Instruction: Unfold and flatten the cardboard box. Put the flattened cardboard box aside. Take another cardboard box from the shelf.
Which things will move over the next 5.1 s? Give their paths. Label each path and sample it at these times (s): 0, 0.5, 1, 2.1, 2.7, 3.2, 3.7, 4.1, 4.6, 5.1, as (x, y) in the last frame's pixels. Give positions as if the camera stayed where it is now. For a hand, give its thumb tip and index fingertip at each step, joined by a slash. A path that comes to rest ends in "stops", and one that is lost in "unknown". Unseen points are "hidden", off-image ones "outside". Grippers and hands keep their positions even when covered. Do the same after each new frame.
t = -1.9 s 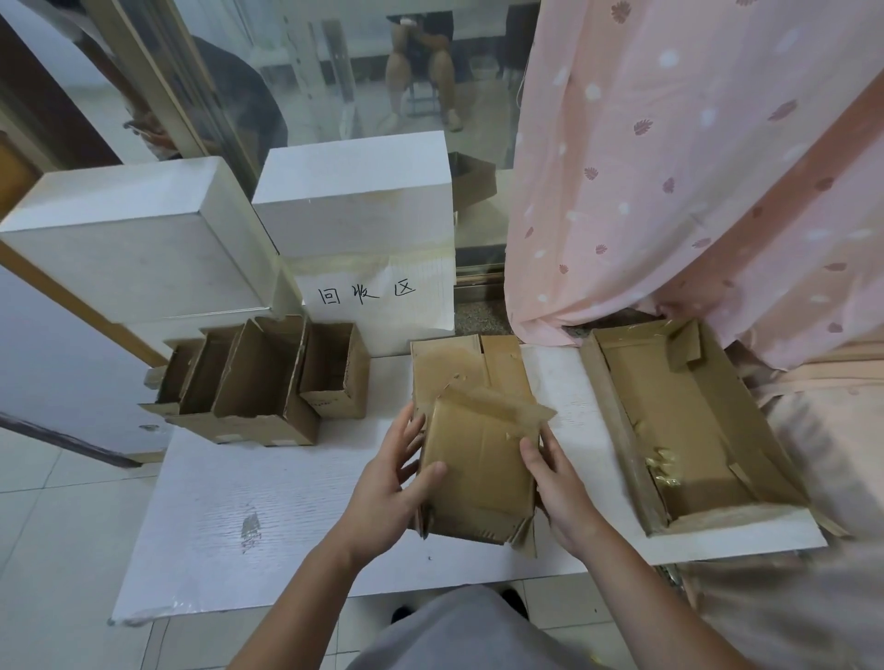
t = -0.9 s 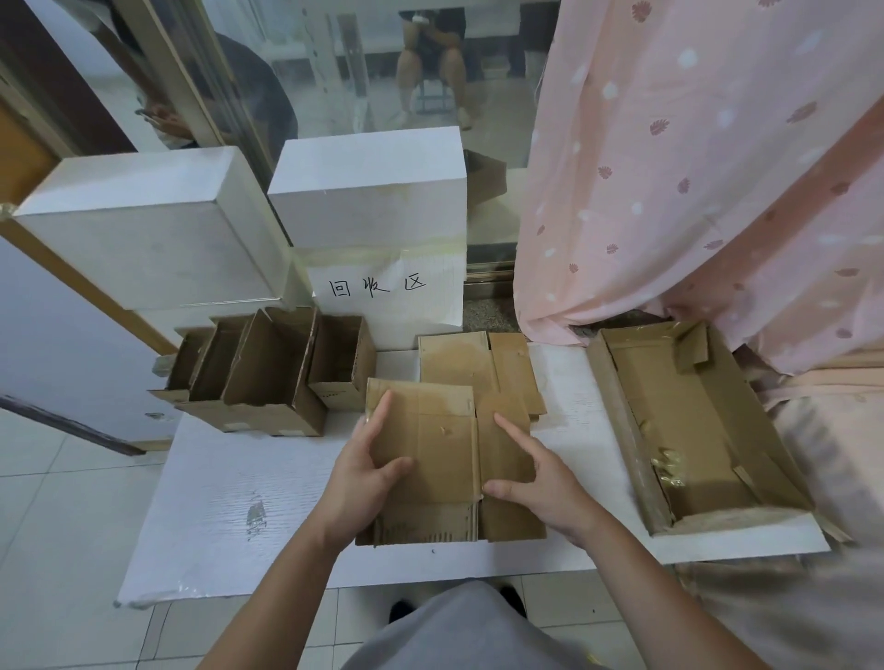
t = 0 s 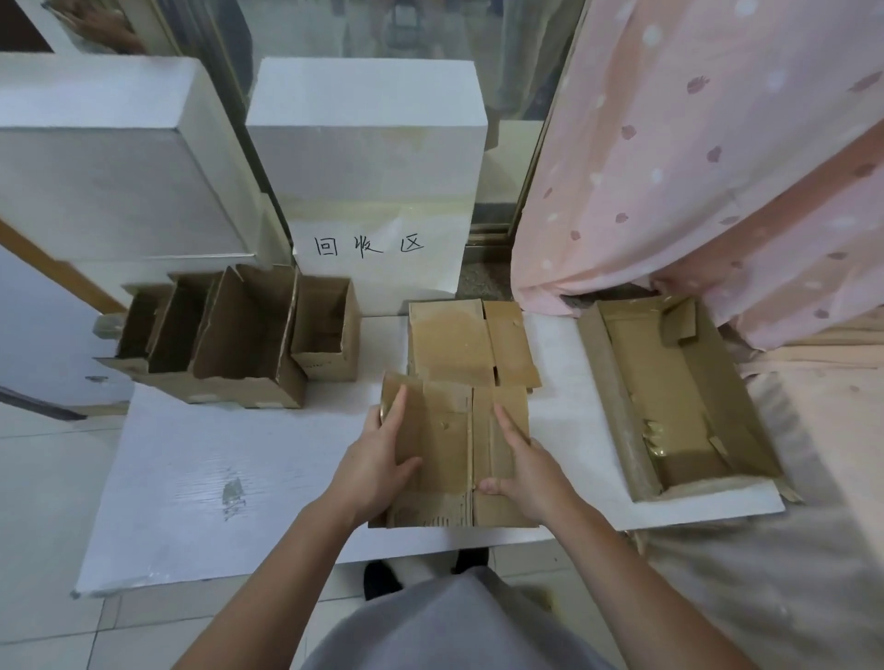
brown cardboard box with wide flaps: (452, 453) (477, 361) (466, 354) (461, 360) (463, 360) (467, 360) (468, 356) (464, 347) stops
left hand: (420, 452)/(401, 379) (457, 411)/(438, 319) (442, 386)/(430, 312) (442, 387)/(447, 327) (437, 379)/(445, 329) (434, 382)/(443, 342) (445, 386)/(447, 355) (446, 375)/(438, 330) (276, 377)/(253, 327) (134, 445)/(93, 396)
right hand: (476, 484)/(497, 400) (514, 375)/(521, 312) (500, 372)/(502, 304) (505, 376)/(495, 332) (503, 373)/(494, 332) (498, 388)/(495, 337) (509, 385)/(498, 355) (496, 370)/(491, 344) (319, 356)/(312, 309) (187, 413)/(170, 362)

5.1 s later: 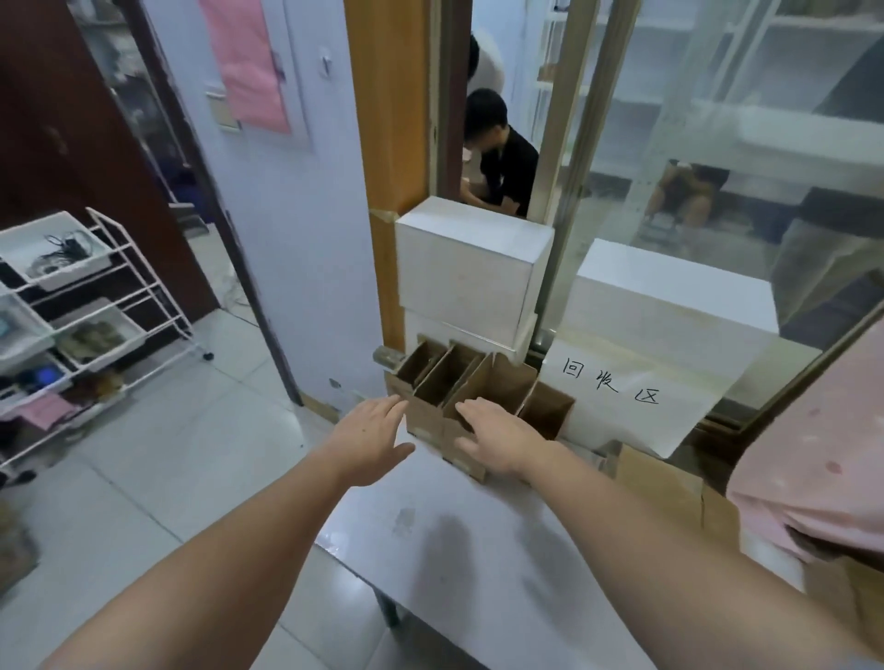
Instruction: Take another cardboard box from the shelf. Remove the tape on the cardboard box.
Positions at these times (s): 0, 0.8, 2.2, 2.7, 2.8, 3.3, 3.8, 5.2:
small narrow taped cardboard box: (414, 369) (414, 369) (413, 363) (409, 373) (409, 374) (397, 355) (414, 321) (656, 625)
left hand: (415, 438)/(408, 394) (345, 408)/(353, 376) (394, 371)/(405, 358) (377, 379)/(392, 368) (375, 378)/(392, 365) (363, 348)/(380, 337) (368, 329)/(384, 306) (641, 657)/(697, 603)
right hand: (456, 435)/(458, 397) (382, 420)/(397, 393) (388, 374)/(416, 369) (373, 392)/(394, 383) (371, 394)/(393, 381) (371, 374)/(393, 360) (383, 345)/(411, 326) (646, 601)/(725, 624)

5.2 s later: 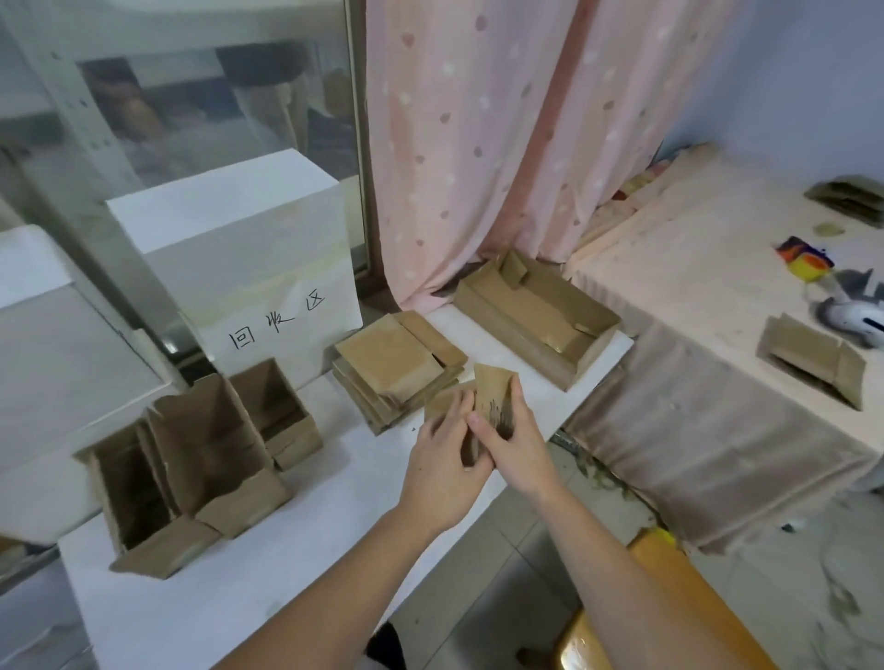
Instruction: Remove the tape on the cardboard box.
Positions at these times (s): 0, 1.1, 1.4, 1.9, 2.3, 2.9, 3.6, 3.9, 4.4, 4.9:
small narrow taped cardboard box: (474, 412) (493, 358) (481, 369) (489, 346) (486, 334) (478, 345) (478, 358) stops
left hand: (494, 435)/(480, 378) (489, 385)/(445, 341) (475, 383)/(420, 354) (493, 383)/(441, 326) (491, 363)/(427, 318) (497, 372)/(440, 343) (506, 356)/(444, 323) (495, 355)/(442, 313) (497, 351)/(450, 311) (502, 351)/(451, 311)
right hand: (465, 409)/(491, 370) (508, 356)/(509, 318) (497, 376)/(493, 326) (503, 329)/(495, 304) (504, 340)/(494, 295) (500, 319)/(494, 299) (479, 343)/(464, 323) (471, 344)/(457, 318) (473, 338)/(462, 319) (472, 357)/(470, 326)

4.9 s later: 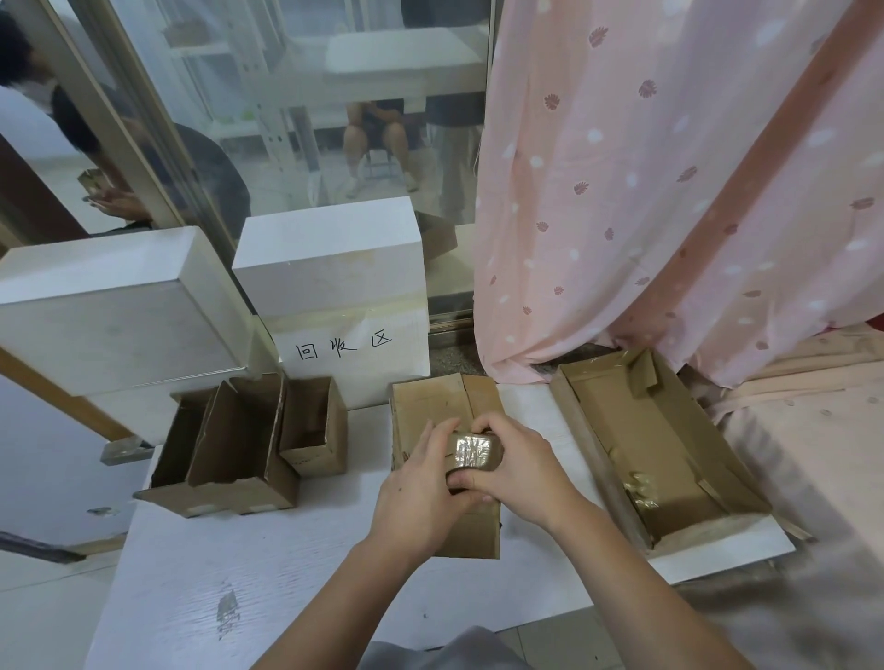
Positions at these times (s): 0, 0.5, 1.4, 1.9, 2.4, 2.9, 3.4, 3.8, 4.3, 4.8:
small narrow taped cardboard box: (467, 481) (461, 475) (459, 468) (450, 471) (451, 480) (448, 479) (451, 481) (456, 478) (453, 478) (445, 480)
left hand: (495, 489)/(458, 415) (485, 476)/(450, 405) (482, 468)/(462, 408) (468, 479)/(434, 411) (475, 491)/(448, 416) (465, 486)/(436, 405) (477, 483)/(436, 415) (482, 480)/(447, 412) (482, 485)/(442, 413) (466, 487)/(429, 418)
right hand: (448, 482)/(471, 442) (458, 441)/(463, 432) (468, 429)/(463, 420) (440, 471)/(443, 425) (449, 449)/(473, 459) (442, 479)/(453, 454) (453, 449)/(451, 446) (454, 454)/(449, 430) (467, 431)/(461, 433) (436, 475)/(431, 439)

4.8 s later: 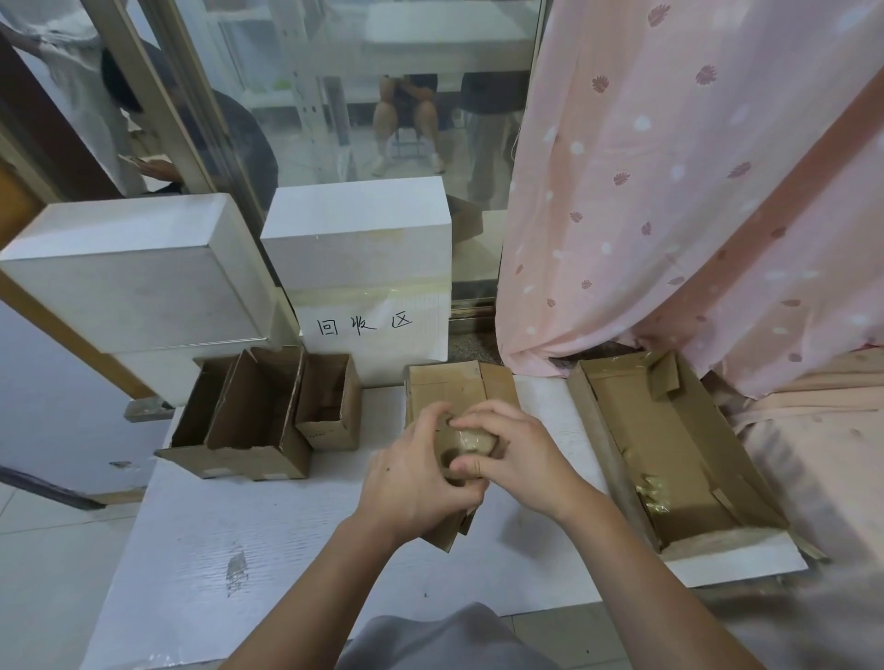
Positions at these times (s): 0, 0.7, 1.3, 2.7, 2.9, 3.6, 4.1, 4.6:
small narrow taped cardboard box: (460, 467) (461, 467) (456, 457) (457, 468) (460, 472) (443, 472) (445, 480) (444, 487)
left hand: (481, 475)/(448, 403) (487, 479)/(462, 409) (482, 465)/(446, 392) (481, 478)/(451, 407) (481, 489)/(451, 422) (472, 494)/(437, 436) (478, 493)/(439, 437) (470, 491)/(432, 444)
right hand: (451, 461)/(449, 424) (475, 423)/(462, 420) (469, 415)/(462, 425) (460, 432)/(455, 424) (466, 427)/(462, 436) (430, 472)/(431, 443) (446, 449)/(439, 454) (452, 447)/(447, 458)

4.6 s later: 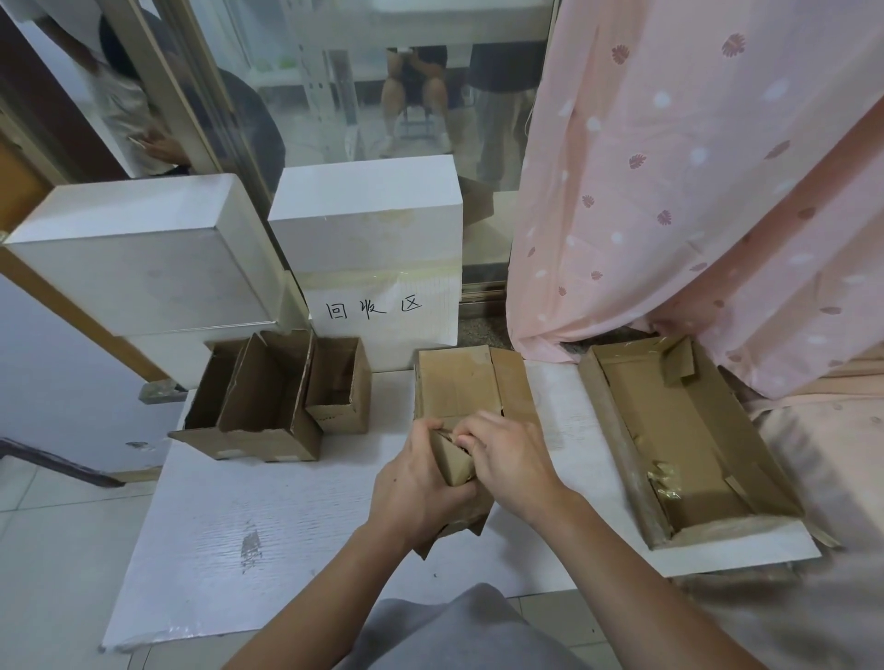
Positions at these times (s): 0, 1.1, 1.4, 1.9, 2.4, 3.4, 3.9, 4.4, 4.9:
small narrow taped cardboard box: (454, 472) (450, 451) (455, 462) (455, 473) (457, 462) (461, 460) (435, 482) (427, 477) (426, 476)
left hand: (481, 477)/(443, 429) (479, 476)/(443, 414) (477, 485)/(456, 435) (494, 495)/(458, 443) (476, 493)/(455, 440) (454, 504)/(434, 433) (461, 503)/(437, 447) (453, 503)/(427, 443) (452, 496)/(426, 450)
right hand: (463, 432)/(458, 444) (461, 425)/(446, 426) (462, 447)/(453, 442) (456, 451)/(437, 436) (468, 448)/(474, 451) (491, 430)/(499, 437) (432, 465)/(429, 460) (435, 474)/(436, 471) (440, 476)/(425, 471)

